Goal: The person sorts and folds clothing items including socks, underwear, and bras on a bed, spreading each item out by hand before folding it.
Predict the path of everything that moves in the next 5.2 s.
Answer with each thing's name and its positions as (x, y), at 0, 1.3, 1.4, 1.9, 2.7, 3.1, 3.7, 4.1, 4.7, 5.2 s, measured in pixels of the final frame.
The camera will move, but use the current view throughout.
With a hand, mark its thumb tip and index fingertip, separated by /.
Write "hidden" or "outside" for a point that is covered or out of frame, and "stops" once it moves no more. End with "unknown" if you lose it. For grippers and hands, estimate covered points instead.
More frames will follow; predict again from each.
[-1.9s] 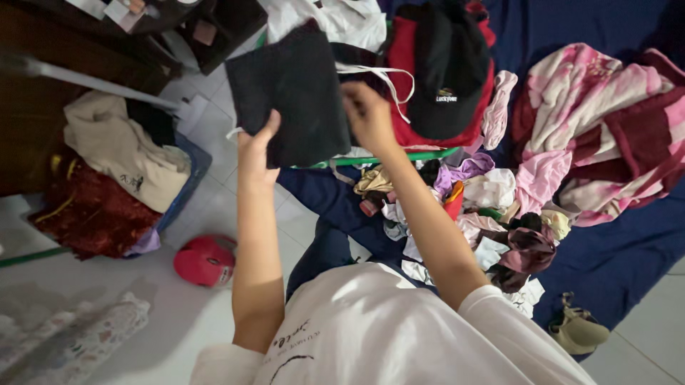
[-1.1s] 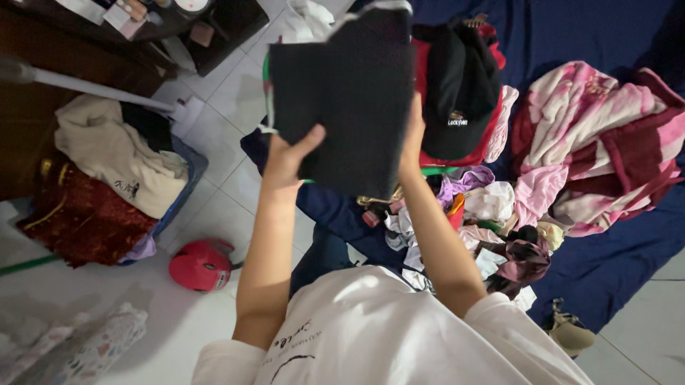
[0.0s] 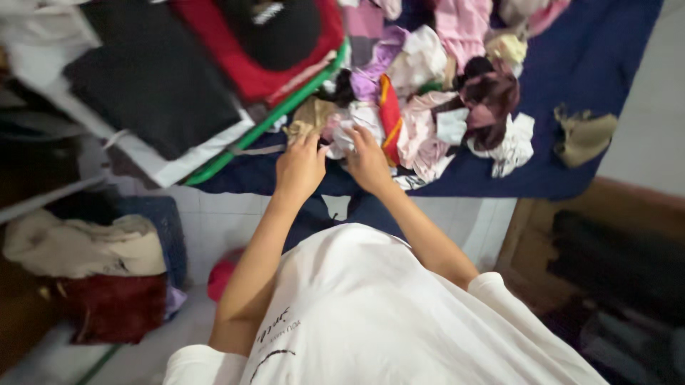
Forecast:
red and yellow scarf: (390, 118) (390, 138) (384, 144) (312, 130) (192, 44) stops
white camisole: (417, 59) (417, 59) (417, 59) (417, 59) (417, 59) (417, 59) (417, 59) (395, 68) (482, 160) (480, 164)
left hand: (328, 146)/(318, 132) (388, 150)/(372, 115) (381, 147)/(371, 121) (313, 133)/(285, 107) (239, 104)/(220, 86) (326, 132)/(329, 129) (355, 148)/(358, 143) (367, 142)/(368, 136) (458, 147)/(455, 117) (392, 103)/(396, 105)
right hand: (347, 153)/(348, 129) (406, 137)/(422, 110) (405, 135)/(431, 104) (317, 118)/(313, 104) (258, 50)/(266, 34) (344, 141)/(348, 127) (401, 113)/(402, 105) (386, 71)/(386, 71) (460, 127)/(478, 101) (481, 152)/(494, 136)

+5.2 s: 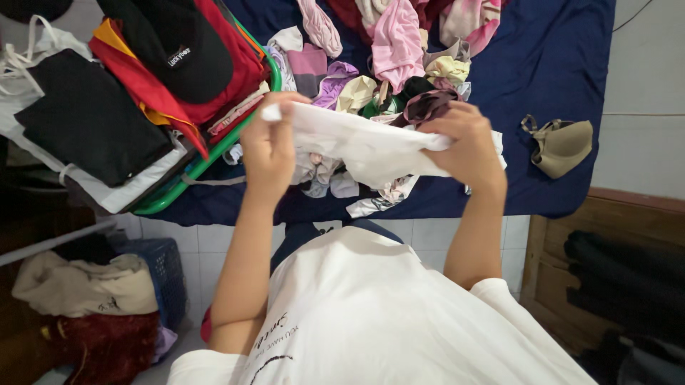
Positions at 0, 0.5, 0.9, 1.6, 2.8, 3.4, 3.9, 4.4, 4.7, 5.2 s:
white camisole: (364, 141) (349, 159) (410, 120) (371, 116) (349, 123) (341, 123) (406, 130) (403, 156) stops
left hand: (289, 101)/(303, 105) (373, 137)/(364, 102) (328, 138)/(327, 131) (323, 176)/(326, 172) (380, 136)/(382, 140) (378, 136)/(378, 138) (346, 133)/(342, 138) (286, 129)/(283, 133) (278, 122)/(277, 125) (286, 131)/(280, 127)
right hand: (416, 146)/(422, 129) (355, 129)/(350, 103) (494, 60)/(487, 83) (468, 147)/(465, 141) (447, 150)/(439, 163) (403, 127)/(434, 137) (480, 124)/(495, 151) (524, 151)/(542, 182) (528, 161)/(546, 190) (520, 157)/(537, 181)

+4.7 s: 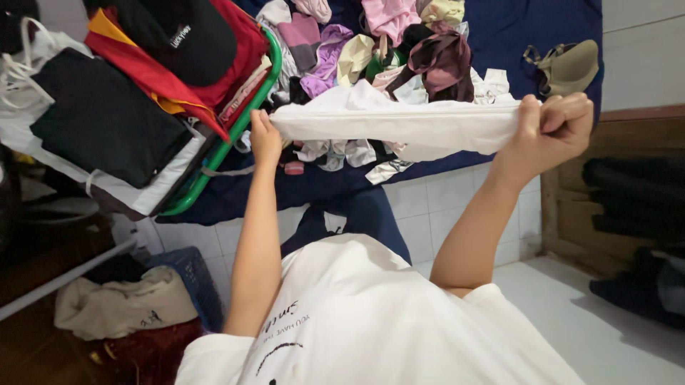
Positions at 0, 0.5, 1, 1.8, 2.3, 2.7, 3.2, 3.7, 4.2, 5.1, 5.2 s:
white camisole: (391, 121) (390, 123) (384, 123) (399, 99) (404, 25) (362, 94) (349, 107) (334, 116) (301, 107) (295, 111) (291, 113)
left hand: (265, 111)/(265, 114) (274, 118)/(267, 115) (289, 123)/(280, 111) (255, 73)/(257, 62) (148, 45)/(147, 46) (267, 168)/(267, 166) (245, 113)/(235, 101) (273, 152)/(256, 153) (271, 153)/(268, 150) (299, 144)/(291, 132) (307, 143)/(301, 132)
right hand: (527, 98)/(551, 125) (519, 95)/(541, 118) (497, 99)/(525, 102) (542, 93)/(547, 80) outside (509, 120)/(504, 121) (449, 68)/(449, 65) (400, 113)/(413, 109) (316, 121)/(306, 89) (293, 121)/(307, 114) (291, 122)/(300, 122)

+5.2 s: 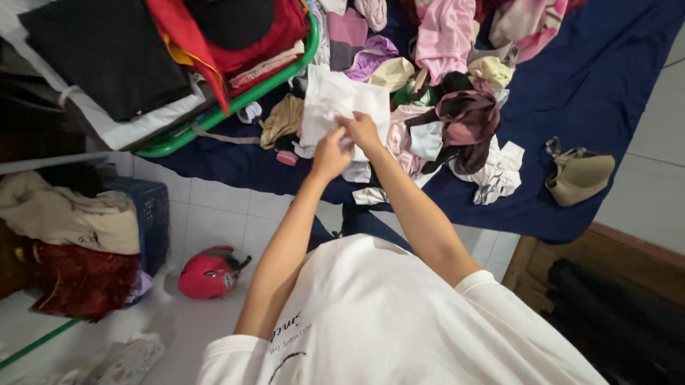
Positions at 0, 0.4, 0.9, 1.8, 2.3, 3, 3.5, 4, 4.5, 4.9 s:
white camisole: (345, 107) (336, 97) (346, 100) (546, 108) (463, 125) (416, 119) (257, 88) (55, 5) outside outside
left hand: (351, 144)/(350, 130) (310, 124)/(301, 113) (330, 136)/(326, 121) (430, 133)/(458, 118) (403, 127)/(395, 106) (385, 121)/(393, 123) (268, 92)/(257, 63) (130, 56)/(81, 41) (320, 119)/(320, 115) (339, 146)/(338, 143)
right hand: (339, 115)/(345, 117) (345, 103)/(359, 95) (376, 116)/(380, 112) (510, 165)/(511, 148) (481, 128)/(490, 120) (405, 134)/(404, 132) (316, 114)/(314, 99) (204, 108)/(215, 109) (354, 157)/(359, 152) (365, 153)/(370, 148)

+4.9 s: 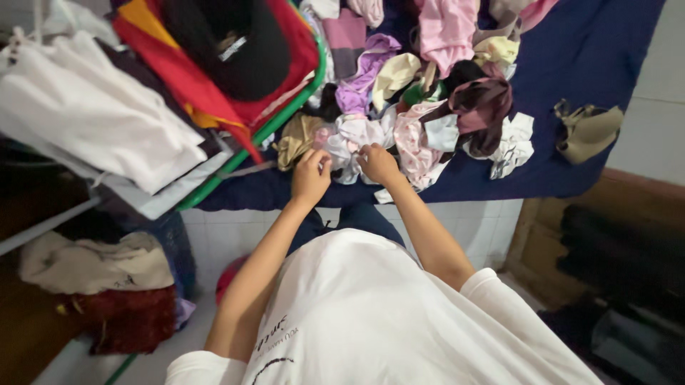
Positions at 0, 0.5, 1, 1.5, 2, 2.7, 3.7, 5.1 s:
pink and grey folded cloth: (345, 43) (345, 43) (365, 57) (298, 122) (87, 99) (92, 108) stops
pale lilac-white underwear: (359, 137) (359, 137) (359, 137) (359, 137) (359, 137) (351, 134) (387, 166) (425, 139)
left hand: (330, 161)/(328, 159) (325, 147)/(325, 145) (328, 131)/(325, 131) (304, 130)/(277, 102) (93, 122)/(35, 111) (254, 168)/(251, 168) (376, 148)/(401, 131) (292, 112)/(289, 84)
right hand: (358, 159)/(362, 153) (317, 91)/(317, 85) (383, 63)/(384, 57) (325, 139)/(321, 127) (138, 101)/(135, 84) (320, 156)/(317, 147) (411, 154)/(421, 143) (528, 181)/(553, 168)

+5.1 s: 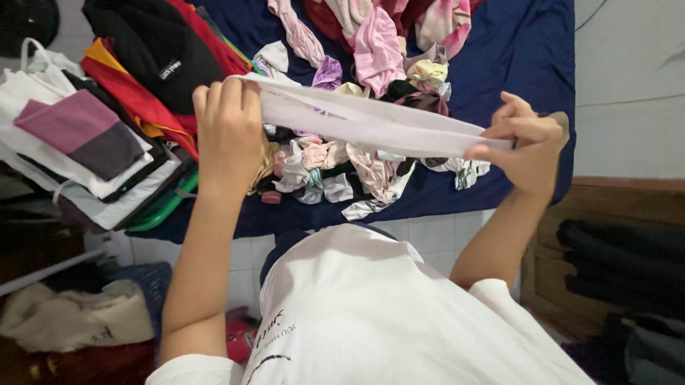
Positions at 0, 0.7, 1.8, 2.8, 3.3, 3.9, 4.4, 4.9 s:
pale lilac-white underwear: (364, 120) (427, 106) (391, 120) (397, 148) (413, 155) (395, 151) (382, 161) (376, 159)
left hand: (255, 114)/(249, 90) (325, 129)/(330, 116) (349, 149)/(339, 150) (353, 134)/(361, 135) (366, 147)/(360, 109) (338, 200)/(347, 193) (324, 188)/(328, 173) (281, 153)/(281, 155)
right hand: (467, 153)/(484, 138) (517, 153)/(529, 152) (381, 166)/(391, 140) (435, 137)/(408, 129) (458, 138)/(419, 121) (438, 128)/(403, 114) (419, 132)/(381, 119) (422, 132)/(386, 118)

